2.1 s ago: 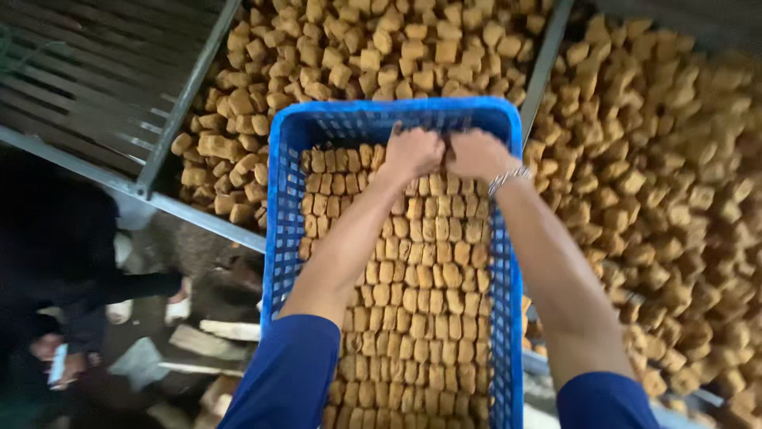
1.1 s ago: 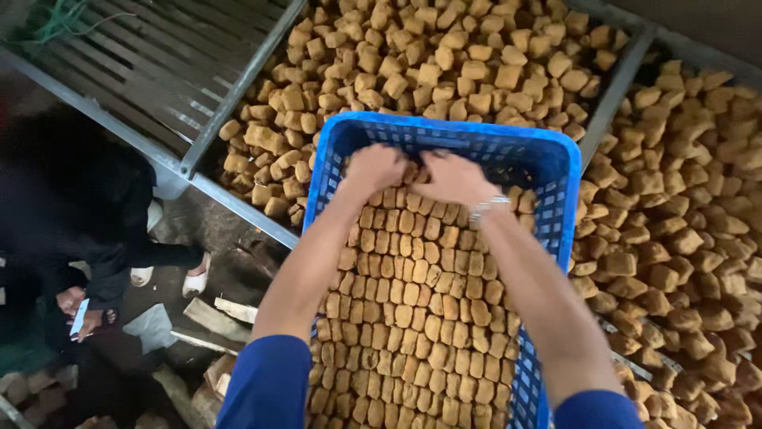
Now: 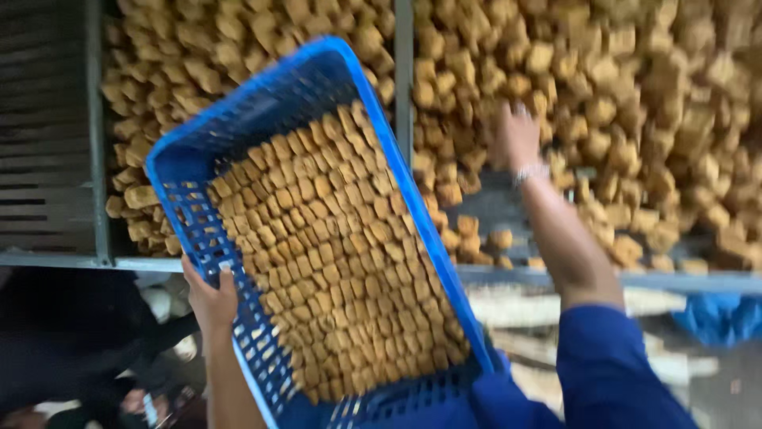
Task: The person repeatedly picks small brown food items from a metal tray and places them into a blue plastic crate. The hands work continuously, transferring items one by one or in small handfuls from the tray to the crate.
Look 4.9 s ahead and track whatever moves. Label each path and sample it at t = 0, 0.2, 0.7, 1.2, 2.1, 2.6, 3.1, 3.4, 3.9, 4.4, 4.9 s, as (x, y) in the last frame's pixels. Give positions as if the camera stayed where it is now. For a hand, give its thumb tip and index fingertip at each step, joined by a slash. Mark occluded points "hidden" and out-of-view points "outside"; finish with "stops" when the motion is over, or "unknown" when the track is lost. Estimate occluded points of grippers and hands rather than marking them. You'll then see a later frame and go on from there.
blue plastic crate: (321, 244) (316, 247) (314, 238) (328, 243) (315, 211) (315, 226) (314, 238) (317, 238) (312, 249) (302, 266) (302, 266)
handful of fried tofu cubes: hidden (477, 138) (444, 184) (428, 154) (553, 14) outside outside (431, 11) outside (267, 122) (280, 121)
left hand: (225, 270)/(181, 255) (225, 271)/(180, 259) (225, 271)/(179, 263) (235, 270)/(188, 261) (234, 261)/(187, 253) (238, 269)/(192, 265) (231, 278)/(183, 274) (234, 278)/(183, 275) (220, 282)/(175, 278) (239, 165)/(223, 145) (253, 145)/(238, 129)
right hand: (487, 128)/(501, 107) (476, 142)/(485, 128) (454, 200)/(449, 184) (431, 164)/(428, 153) (542, 51)/(577, 3) (482, 12)/outside (479, 6)/outside (441, 45)/(418, 2) (393, 31)/outside (277, 125)/(240, 129) (296, 111)/(294, 109)

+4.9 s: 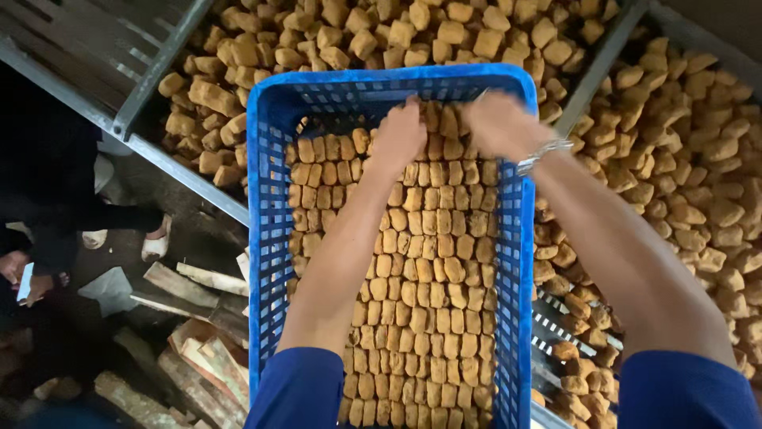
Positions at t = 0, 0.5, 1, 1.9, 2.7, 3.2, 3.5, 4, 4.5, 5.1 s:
handful of fried tofu cubes: (446, 122) (434, 121) (461, 113) stops
handful of fried tofu cubes: hidden hidden (589, 179) (596, 230) (581, 183) (546, 196) (561, 196) (591, 177) (550, 212) (590, 209)
left hand: (416, 124)/(411, 103) (416, 124)/(413, 108) (428, 130)/(422, 102) (436, 128)/(432, 100) (431, 126)/(425, 97) (428, 131)/(422, 103) (431, 131)/(425, 103) (430, 129)/(423, 102) (428, 130)/(420, 103) (429, 139)/(421, 105)
right hand: (489, 129)/(484, 126) (444, 143)/(448, 138) (581, 193)/(584, 184) (602, 234)/(613, 228) (588, 206)/(592, 170) (550, 222)/(558, 191) (568, 206)/(603, 186) (588, 210)/(596, 165) (538, 232)/(554, 209) (564, 218)/(594, 196)

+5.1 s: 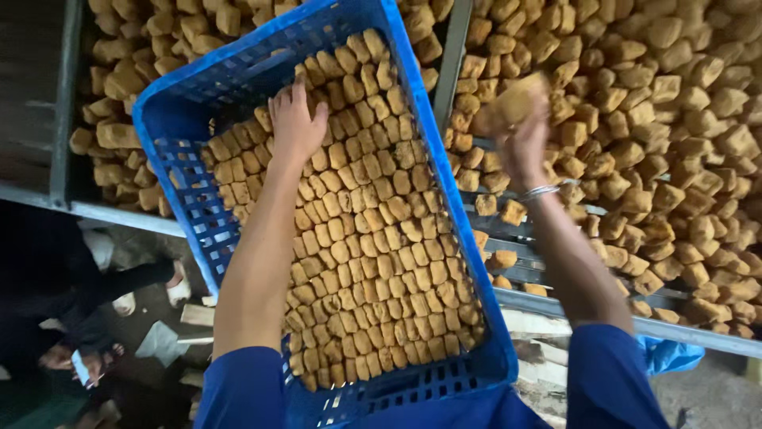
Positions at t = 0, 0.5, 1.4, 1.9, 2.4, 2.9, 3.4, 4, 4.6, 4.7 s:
handful of fried tofu cubes: (514, 101) (483, 118) (251, 126) (245, 122) (273, 104) (283, 100) stops
handful of fried tofu cubes: hidden hidden hidden hidden hidden (518, 100) (481, 136) (497, 93) (221, 146) (219, 147)
left hand: (321, 102)/(296, 72) (294, 110)/(279, 90) (292, 186)/(267, 157) (222, 146)/(221, 141) (235, 135)/(238, 142) (234, 114)/(231, 115) (234, 119)/(227, 106) (260, 142)/(256, 141) (286, 162)/(276, 145) (283, 160)/(285, 153)
right hand: (484, 124)/(503, 88) (492, 123)/(484, 106) (251, 139)/(220, 133) (247, 120)/(208, 113) (254, 142)/(250, 134) (487, 121)/(481, 125) (479, 155)/(480, 132) (463, 114)/(464, 101) (193, 157)/(189, 148) (191, 155)/(189, 144)

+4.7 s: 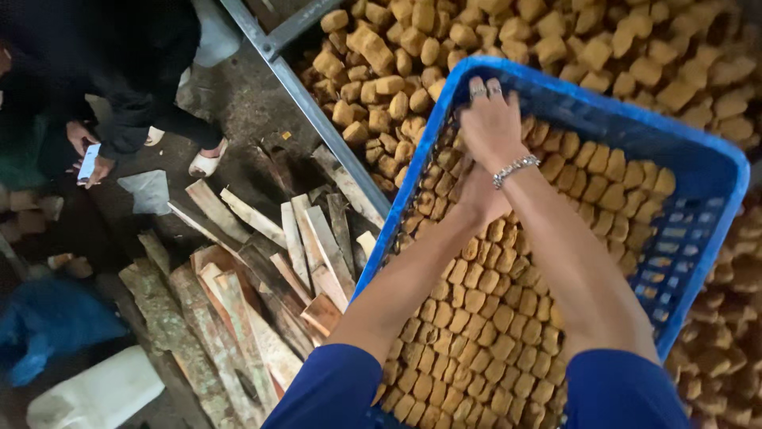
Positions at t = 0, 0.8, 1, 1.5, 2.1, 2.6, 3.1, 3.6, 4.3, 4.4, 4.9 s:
blue plastic crate: (524, 280) (601, 247) (562, 222) (512, 194) (518, 198) (514, 210) (507, 204) (508, 201) (511, 201) (504, 200) (504, 205)
handful of fried tofu cubes: (464, 114) (570, 77) (570, 77) (570, 77) (570, 77) (570, 77) hidden hidden hidden hidden hidden
handful of fried tofu cubes: hidden hidden hidden hidden hidden hidden hidden (661, 266) (694, 342) (652, 346) (611, 354)
left hand: (517, 181)/(516, 174) (535, 161)/(536, 116) (482, 181)/(464, 161) (432, 185)/(414, 184) (432, 185)/(416, 184) (437, 189)/(420, 188) (430, 188)/(415, 186) (435, 187)/(418, 183) (437, 190)/(420, 186) stops
right hand: (471, 114)/(475, 104) outside outside outside (699, 305)/(706, 295) (665, 300)/(683, 267) (631, 284)/(650, 263) (664, 293)/(676, 280) (696, 358)/(708, 353) (654, 371)/(684, 357) (615, 380)/(634, 361)

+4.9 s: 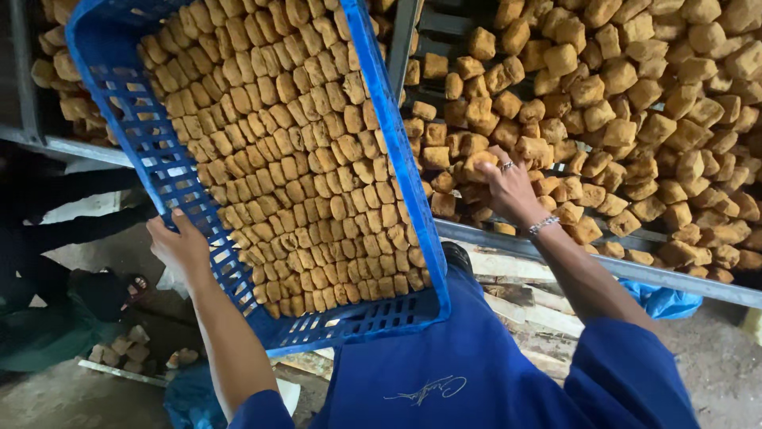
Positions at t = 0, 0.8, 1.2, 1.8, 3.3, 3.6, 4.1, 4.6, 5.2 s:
blue plastic crate: (268, 149) (278, 147) (287, 152) (322, 178) (268, 145) stops
handful of fried tofu cubes: (480, 166) (459, 83) (437, 45) (415, 83) (406, 283) stops
handful of fried tofu cubes: hidden hidden hidden hidden hidden hidden (486, 86) (484, 21) (574, 34)
left hand: (177, 210)/(168, 215) (177, 206)/(168, 211) (187, 208)/(181, 214) (164, 195)/(150, 196) (359, 307)/(353, 283) (367, 309)/(360, 283) (369, 305)/(361, 281) (366, 303)/(359, 280) (372, 295)/(364, 273)
right hand: (485, 189)/(481, 161) (447, 105)/(463, 76) (452, 54)/(436, 37) (414, 101)/(420, 37) (491, 51)/(488, 40) (514, 14)/(539, 0) (495, 106)/(487, 83) (481, 37)/(482, 11) (580, 52)/(566, 28)

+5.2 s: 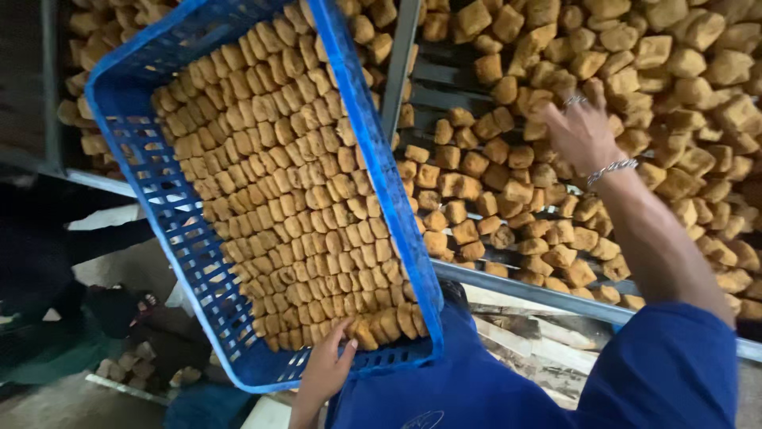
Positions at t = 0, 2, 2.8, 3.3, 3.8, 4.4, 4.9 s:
blue plastic crate: (272, 185) (272, 185) (272, 185) (272, 185) (272, 185) (272, 185) (349, 201)
handful of fried tofu cubes: (550, 105) hidden (279, 373) (274, 350) (314, 348) stops
handful of fried tofu cubes: hidden hidden hidden hidden hidden (491, 164) (502, 128)
left hand: (355, 341)/(350, 318) (348, 340)/(343, 328) (255, 372)/(262, 359) (283, 347)/(281, 332) (291, 349)/(284, 325) (287, 340)/(278, 320) (244, 348)/(244, 338)

